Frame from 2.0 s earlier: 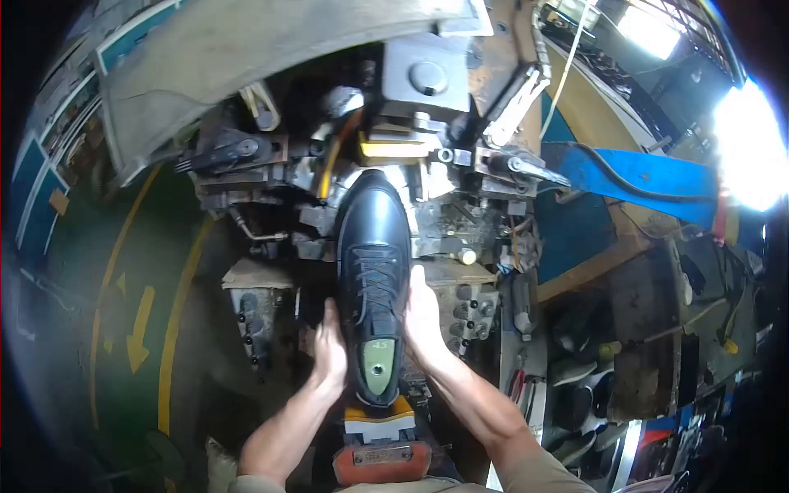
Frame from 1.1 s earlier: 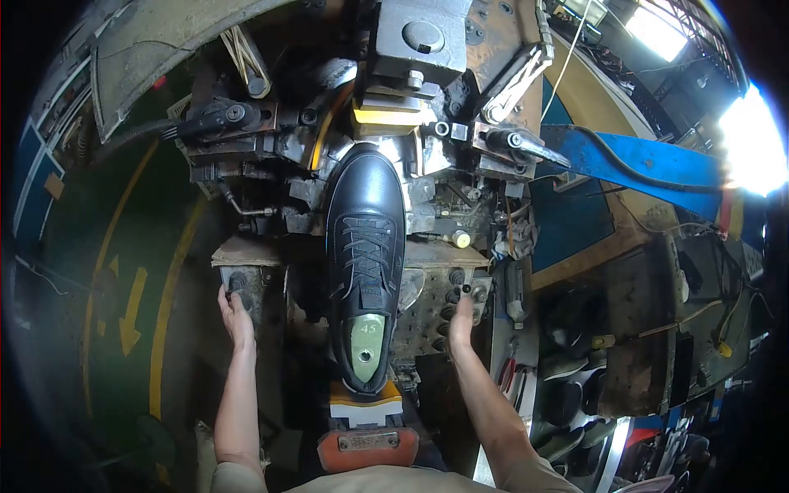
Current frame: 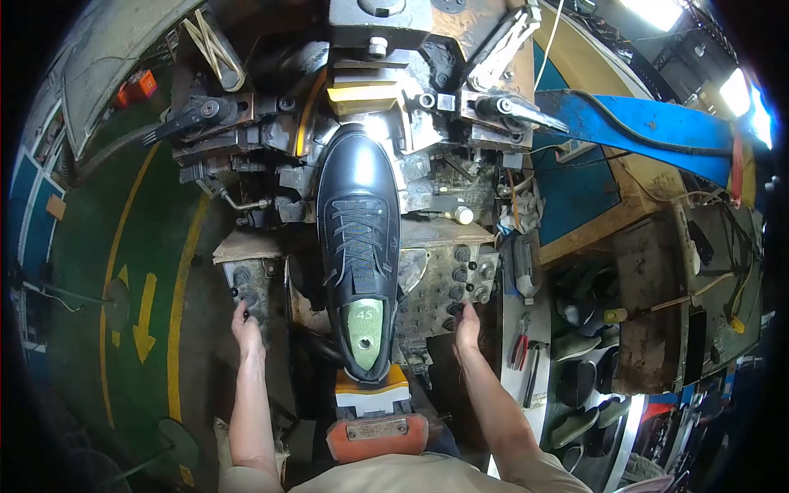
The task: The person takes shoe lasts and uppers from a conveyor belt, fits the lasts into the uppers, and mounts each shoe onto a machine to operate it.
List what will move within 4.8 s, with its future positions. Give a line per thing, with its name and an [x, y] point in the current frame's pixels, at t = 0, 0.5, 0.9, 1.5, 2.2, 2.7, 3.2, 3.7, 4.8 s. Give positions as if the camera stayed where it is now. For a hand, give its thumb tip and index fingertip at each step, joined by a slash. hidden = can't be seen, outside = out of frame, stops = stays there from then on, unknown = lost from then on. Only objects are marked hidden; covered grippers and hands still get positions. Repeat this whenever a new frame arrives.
black leather shoe on a last: hidden hidden hidden hidden [521, 458] outside stops
black laced shoe upper: hidden [561, 466] [561, 466] [561, 466] [561, 466] [561, 466] [555, 478] [558, 449] [544, 464]
green shoe last: [573, 426] [573, 426] [573, 426] [573, 426] [573, 426] [573, 426] [573, 426] [568, 438] [560, 469]
left hand: [247, 317]/[232, 301] [310, 385]/[308, 376] [328, 396]/[335, 390] [316, 401]/[317, 376] [539, 437]/[536, 442] [566, 449]/[558, 455] [581, 483]/[590, 468] [576, 462]/[571, 455] [569, 453]/[569, 454]
right hand: [474, 303]/[465, 297] [481, 331]/[478, 326] [463, 364]/[456, 360] [464, 402]/[452, 402] [551, 477]/[550, 467] outside [586, 473]/[583, 475] [586, 427]/[589, 431] [591, 475]/[588, 468]

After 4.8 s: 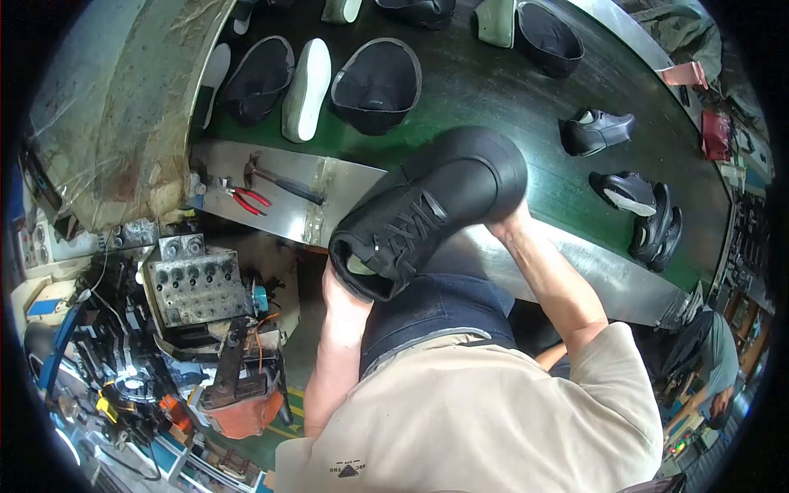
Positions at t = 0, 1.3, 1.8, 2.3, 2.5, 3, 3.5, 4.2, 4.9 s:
black laced shoe upper: [429, 210] [289, 303] [185, 397] [162, 400] [153, 394] [151, 390] [151, 388] [149, 392] [152, 384]
green shoe last: [413, 224] [290, 352] [189, 427] [175, 427] [167, 420] [164, 414] [165, 413] [163, 417] [169, 407]
left hand: [337, 240]/[363, 219] [239, 326]/[258, 331] [174, 427]/[180, 423] [160, 424]/[156, 416] [153, 412]/[151, 407] [150, 408]/[148, 401] [152, 406]/[149, 397] [153, 406]/[148, 398] [172, 400]/[169, 385]
right hand: [503, 150]/[480, 147] [214, 243]/[224, 250] [130, 376]/[140, 375] [138, 392]/[144, 392] [130, 390]/[136, 390] [131, 377]/[136, 383] [133, 373]/[137, 379] [133, 378]/[137, 381] [138, 378]/[149, 382]

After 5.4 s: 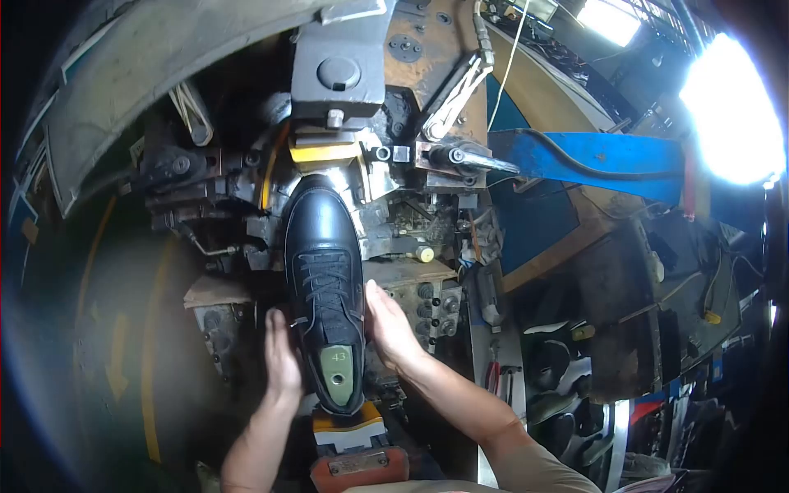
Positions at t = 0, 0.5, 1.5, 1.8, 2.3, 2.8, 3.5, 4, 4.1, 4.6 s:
black leather shoe on a last: hidden hidden hidden hidden hidden [515, 464] outside stops
black laced shoe upper: hidden hidden hidden [588, 479] [588, 479] [588, 479] [588, 479] outside outside [570, 484]
left hand: [271, 314]/[298, 304] [199, 335]/[196, 326] [320, 448]/[322, 435] [300, 435]/[298, 417] outside/[313, 471] [548, 473]/[544, 460] [554, 486]/[550, 481] outside/[599, 479] outside [579, 483]/[574, 483]
right hand: [375, 282]/[351, 286] [450, 300]/[450, 297] [442, 375]/[436, 370] [424, 411]/[416, 408] [451, 444]/[441, 443] [550, 482]/[544, 470] [593, 492]/outside [596, 488]/[592, 491] [603, 484]/[600, 485] [587, 464]/[591, 468]

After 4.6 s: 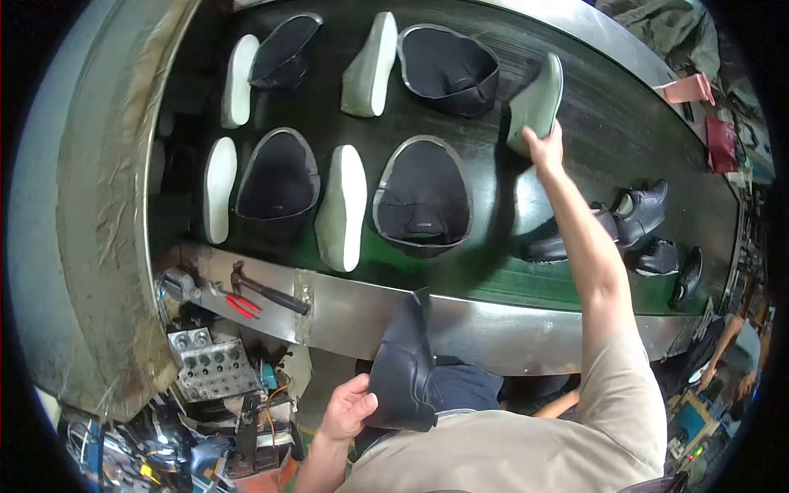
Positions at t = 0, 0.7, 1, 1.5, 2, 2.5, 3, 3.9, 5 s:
black laced shoe upper: [402, 365] [346, 364] [411, 358] [410, 353] [389, 356] [336, 418] [238, 465] [183, 470] [179, 465]
green shoe last: [536, 107] [484, 290] [469, 315] [395, 378] [362, 405] [352, 475] outside [200, 489] [195, 482]
left hand: [370, 399]/[382, 386] [323, 422]/[324, 408] [330, 397]/[343, 394] [334, 400]/[348, 384] [323, 401]/[333, 392] [297, 435]/[314, 426] [225, 468]/[236, 470] [186, 475]/[185, 473] [182, 468]/[179, 462]
right hand: [524, 130]/[548, 114] [493, 278]/[514, 237] [521, 302]/[508, 275] [491, 318]/[472, 296] [437, 311]/[431, 290] [298, 367]/[299, 364] [175, 436]/[185, 435] [166, 458]/[170, 458] [163, 447]/[168, 451]

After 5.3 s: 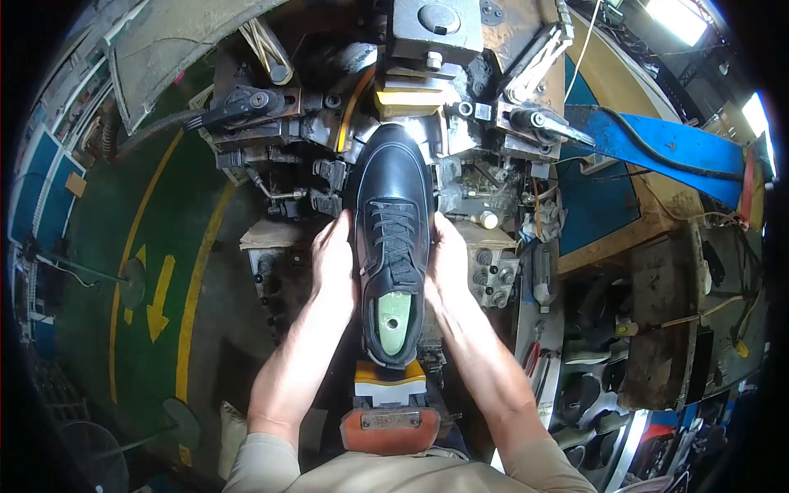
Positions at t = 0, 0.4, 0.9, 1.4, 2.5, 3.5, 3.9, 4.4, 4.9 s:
black laced shoe upper: hidden hidden hidden hidden hidden [469, 443] [539, 486] outside outside
green shoe last: hidden hidden hidden hidden hidden [487, 451] outside outside outside
left hand: [345, 213]/[362, 211] [343, 223]/[361, 217] [336, 263]/[362, 257] [248, 274]/[251, 264] [339, 370]/[335, 363] [512, 440]/[508, 433] outside/[595, 487] [557, 481]/[551, 477] [573, 486]/[570, 483]
right hand: [437, 213]/[417, 214] [431, 221]/[419, 220] [429, 231]/[400, 240] [502, 253]/[505, 252] [466, 373]/[463, 369] [521, 467]/[506, 449] outside outside [555, 485]/[558, 485]

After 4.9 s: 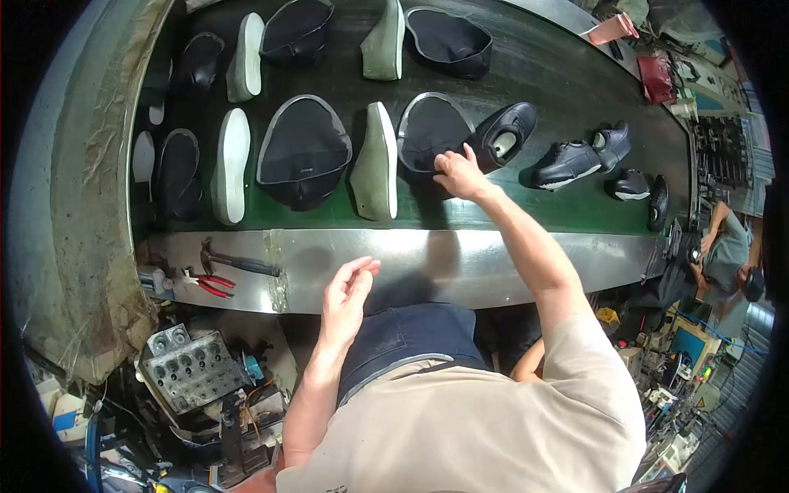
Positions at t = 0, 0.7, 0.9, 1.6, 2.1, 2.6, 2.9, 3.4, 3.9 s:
black laced shoe upper: [435, 138] [311, 299] [271, 336] [358, 276] [350, 271] [352, 291] [318, 337] [229, 438] [206, 467]
green shoe last: [375, 164] [367, 168] [382, 171] [392, 235] [340, 292] [357, 354] [355, 401] [287, 472] [247, 476]
left hand: [366, 273]/[370, 259] [296, 338]/[298, 320] [247, 354]/[251, 334] [287, 327]/[296, 324] [288, 326]/[297, 308] [303, 352]/[313, 347] [267, 368]/[286, 369] [213, 479]/[223, 477] outside
right hand: [437, 180]/[441, 171] [345, 117]/[356, 96] [365, 134]/[390, 115] [413, 192]/[398, 183] [404, 209]/[365, 211] [338, 218]/[331, 216] [248, 300]/[248, 302] [154, 450]/[160, 449] [174, 480]/[185, 483]

